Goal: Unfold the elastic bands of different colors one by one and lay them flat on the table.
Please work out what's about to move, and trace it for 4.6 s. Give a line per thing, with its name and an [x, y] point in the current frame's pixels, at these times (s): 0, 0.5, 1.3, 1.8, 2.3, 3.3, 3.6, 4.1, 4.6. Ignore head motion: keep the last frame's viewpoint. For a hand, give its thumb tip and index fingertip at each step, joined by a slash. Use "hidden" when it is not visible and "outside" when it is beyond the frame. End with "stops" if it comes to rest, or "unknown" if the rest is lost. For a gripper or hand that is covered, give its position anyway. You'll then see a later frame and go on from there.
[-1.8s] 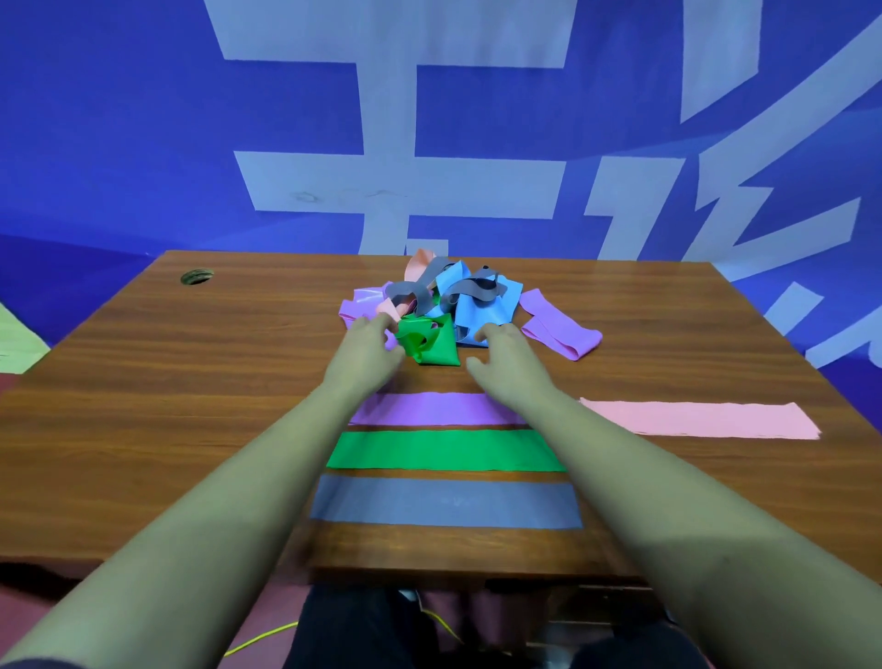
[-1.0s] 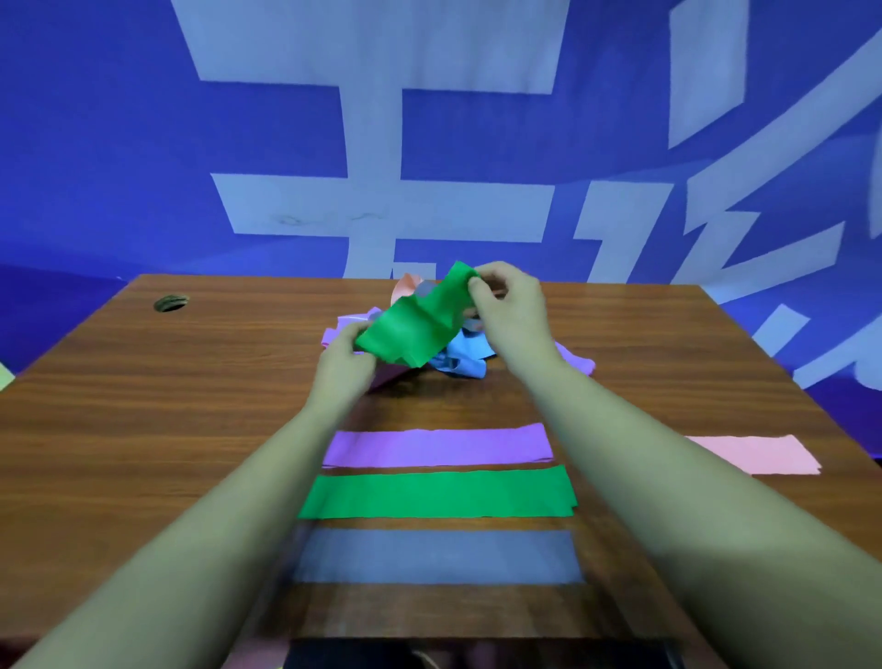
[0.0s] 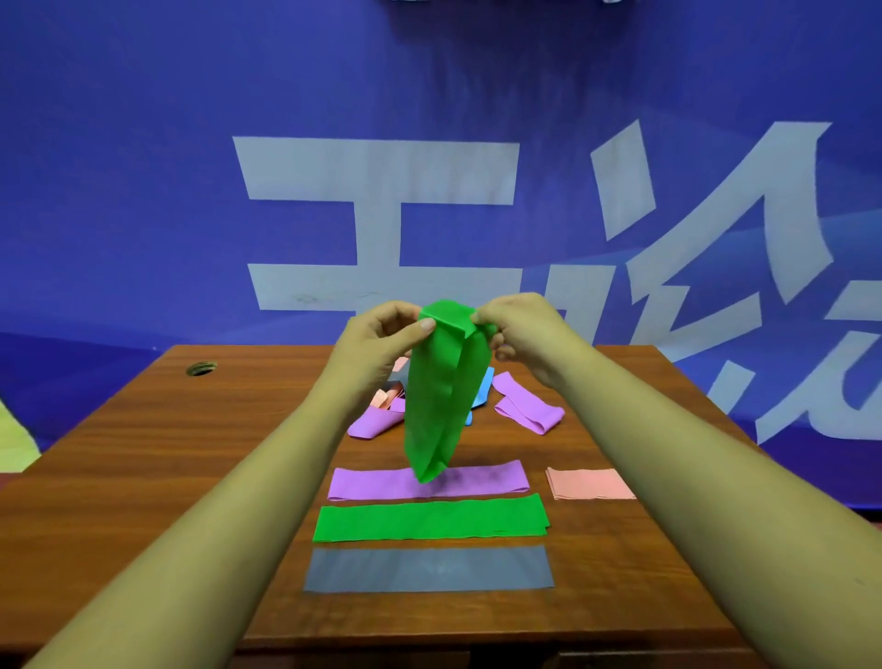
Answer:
green elastic band: [445, 386] [409, 400] [464, 369] [448, 402] [431, 494] [427, 519] stops
purple elastic band: [375, 421] [375, 421] [375, 421] [375, 421] [375, 421] [375, 421] [375, 421] [377, 405] [377, 394]
left hand: [433, 325]/[431, 326] [430, 311]/[433, 310] [412, 469]/[408, 480] [357, 438]/[351, 439] [321, 486]/[327, 490] [320, 499]/[316, 499] [359, 436]/[360, 432] [363, 434]/[362, 418] [355, 402]/[372, 383]
right hand: [479, 324]/[480, 333] [437, 312]/[439, 318] [511, 276]/[506, 277] [545, 365]/[538, 359] [533, 482]/[532, 478] [536, 498]/[535, 493] [485, 441]/[491, 426] [408, 427]/[397, 403] [400, 401]/[399, 401]

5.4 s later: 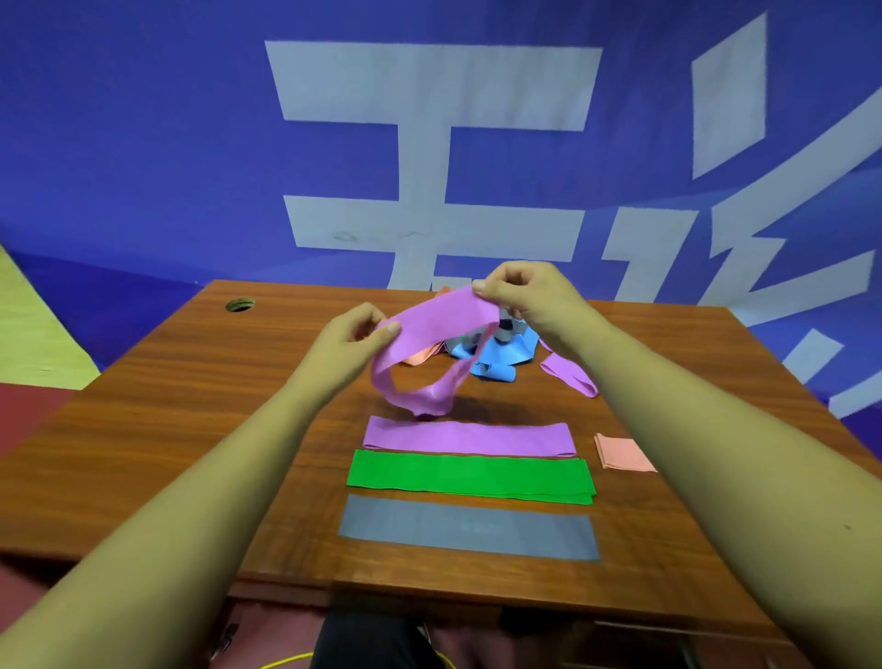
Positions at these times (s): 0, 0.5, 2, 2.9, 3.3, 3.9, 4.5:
purple elastic band: [434, 338] [500, 349] [496, 341] [475, 418] [467, 431] [465, 438] [476, 438]
left hand: [397, 327]/[386, 339] [449, 282]/[461, 313] [412, 383]/[415, 388] [377, 397]/[372, 403] [379, 413]/[370, 418] [372, 429]/[370, 421] [518, 373]/[520, 365]
right hand: [474, 285]/[486, 300] [471, 235]/[481, 251] [590, 263]/[585, 259] [576, 405]/[581, 402] [560, 422]/[563, 424] [563, 436]/[561, 429] [596, 394]/[604, 373]

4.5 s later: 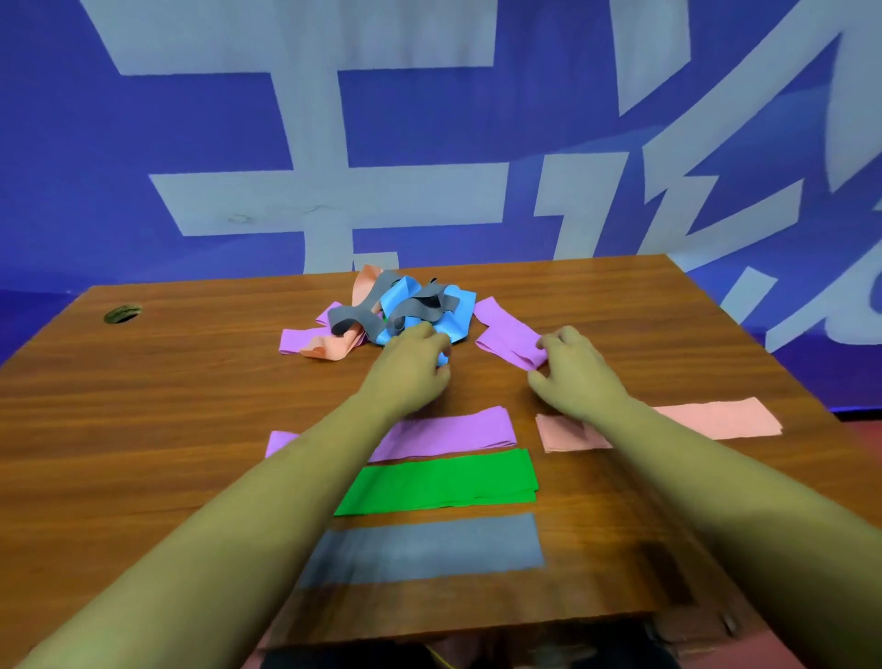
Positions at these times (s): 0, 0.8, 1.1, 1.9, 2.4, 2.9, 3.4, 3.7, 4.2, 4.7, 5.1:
purple elastic band: [510, 335] [520, 294] [512, 316] [466, 303] [458, 355] [449, 317] [449, 345] [440, 369] [427, 389] [382, 427] [379, 441]
left hand: [444, 360]/[447, 349] [485, 269]/[486, 251] [510, 194]/[522, 157] [425, 156]/[439, 152] [401, 172]/[411, 168] [443, 256]/[456, 233] [430, 396]/[434, 383] [386, 421]/[386, 410] [320, 423]/[321, 402] [274, 416]/[276, 407] [278, 431]/[280, 421]
right hand: [534, 371]/[542, 345] [556, 307]/[551, 315] [537, 254]/[553, 234] [493, 142]/[490, 147] [449, 193]/[464, 178] [424, 169]/[441, 202] [521, 155]/[530, 184] [554, 230]/[563, 258] [552, 308]/[551, 327] [488, 387]/[501, 390] [479, 412]/[493, 410]

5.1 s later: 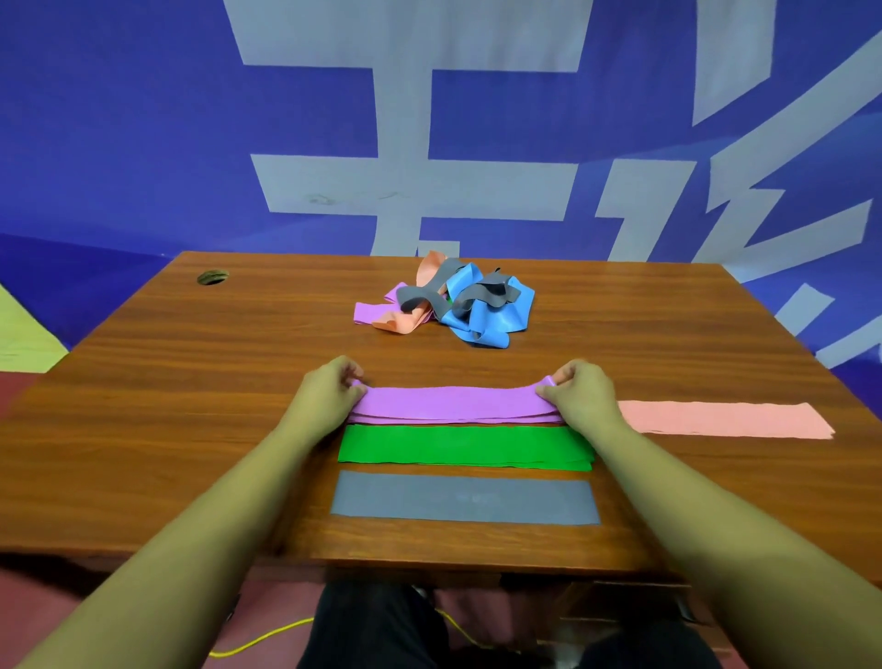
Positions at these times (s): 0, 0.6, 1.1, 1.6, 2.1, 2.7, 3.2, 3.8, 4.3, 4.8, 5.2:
blue elastic band: [482, 324] [482, 324] [481, 300] [489, 261] [477, 226] [493, 181] [512, 111] [547, 203] [625, 252] [543, 218] [580, 256]
left hand: [360, 387]/[362, 379] [373, 385]/[374, 379] [456, 338]/[461, 327] [473, 299]/[472, 300] [455, 243]/[456, 254] [480, 192]/[474, 205] [485, 135]/[496, 123] [456, 171]/[473, 236] [492, 188]/[499, 173] [487, 167]/[491, 165] [498, 208]/[506, 211]
right hand: [539, 389]/[554, 389] [552, 385]/[557, 386] [492, 347]/[490, 325] [495, 298]/[492, 296] [499, 271]/[494, 272] [517, 165]/[512, 168] [506, 163]/[489, 185] [495, 210]/[486, 208] [516, 179]/[511, 216] [511, 156]/[510, 162] [513, 156]/[519, 166]

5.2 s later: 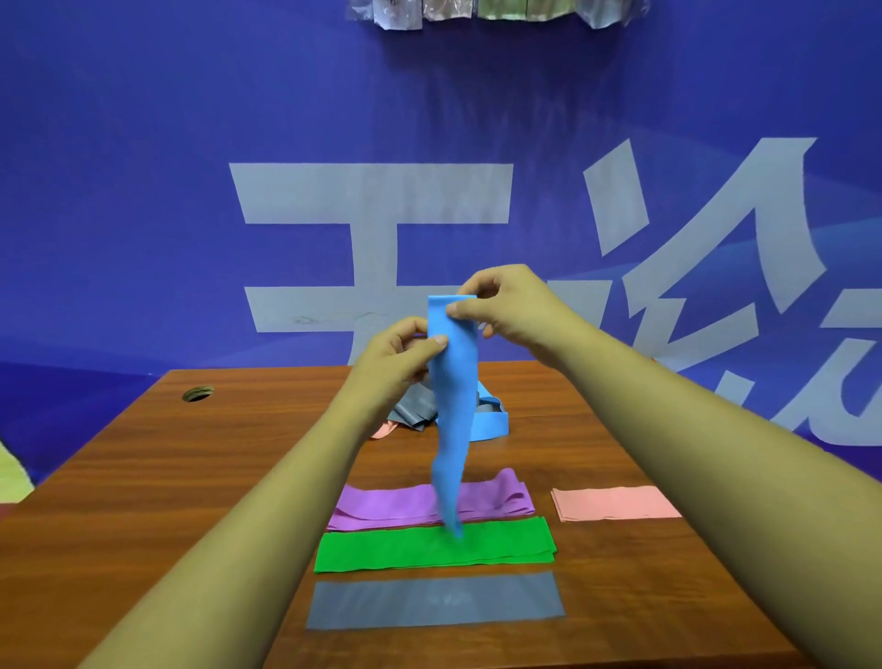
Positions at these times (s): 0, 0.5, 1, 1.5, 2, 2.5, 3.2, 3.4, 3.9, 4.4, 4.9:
blue elastic band: [453, 407] [452, 422] [438, 436] [426, 460] [431, 454] [418, 459] stops
blue elastic band: [489, 421] [489, 421] [489, 421] [489, 421] [489, 421] [463, 409] [463, 364] [466, 368] [450, 290] [452, 354] [454, 360]
gray elastic band: hidden hidden hidden [468, 400] [468, 400] [468, 400] [462, 430] stops
left hand: [444, 340]/[451, 341] [429, 455]/[429, 450] [357, 450]/[361, 446] [344, 460]/[344, 451] [355, 449]/[357, 440] [452, 431]/[454, 414] [437, 326]/[438, 323] [424, 340]/[433, 336] [419, 287]/[426, 288] [416, 338]/[421, 338] [425, 291]/[436, 300]
right hand: [450, 305]/[456, 311] [528, 331]/[532, 335] [534, 415]/[539, 410] [511, 446]/[514, 449] [512, 442]/[517, 438] [492, 431]/[490, 422] [483, 368]/[487, 364] [495, 370]/[493, 370] [493, 285]/[491, 287] [466, 307]/[464, 310] [447, 304]/[443, 311]

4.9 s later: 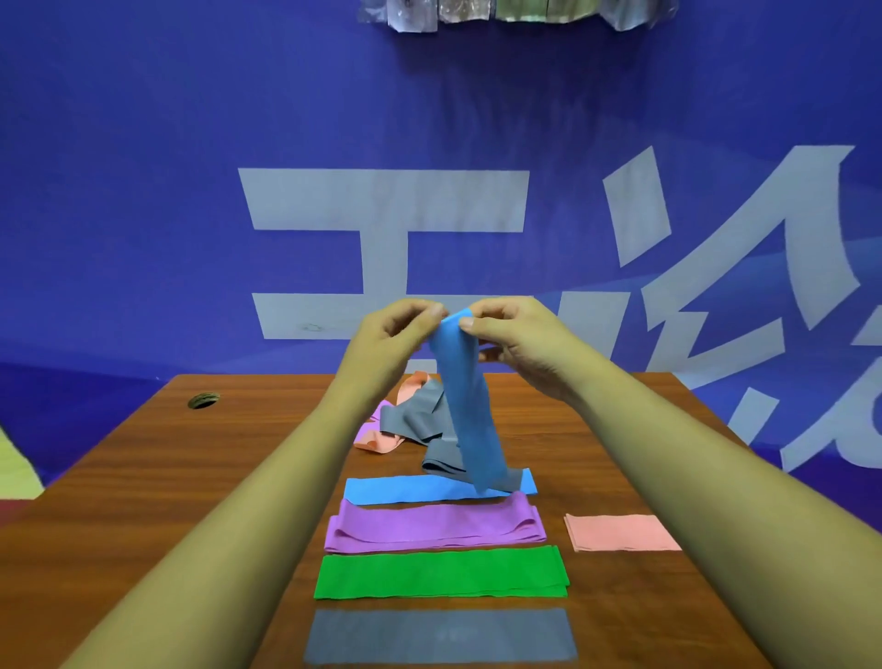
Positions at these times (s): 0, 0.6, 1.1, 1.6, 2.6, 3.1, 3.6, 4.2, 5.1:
blue elastic band: [467, 397] [445, 422] [451, 423] [479, 432] [444, 485] [444, 484] [456, 485] stops
gray elastic band: [452, 461] [452, 461] [452, 461] [452, 461] [452, 461] [452, 461] [444, 443] [451, 390] [479, 441]
left hand: [436, 309]/[448, 319] [446, 321]/[452, 329] [463, 370]/[468, 371] [400, 463]/[398, 474] [357, 480]/[355, 473] [364, 470]/[367, 452] [431, 483]/[437, 480] [426, 491]/[439, 478] [476, 384]/[485, 381]
right hand: [458, 324]/[455, 331] [463, 325]/[460, 330] [474, 314]/[479, 316] [576, 378]/[584, 379] [526, 473]/[531, 478] [520, 462]/[525, 451] [457, 463]/[461, 445] [472, 365]/[467, 365] [495, 352]/[493, 351]

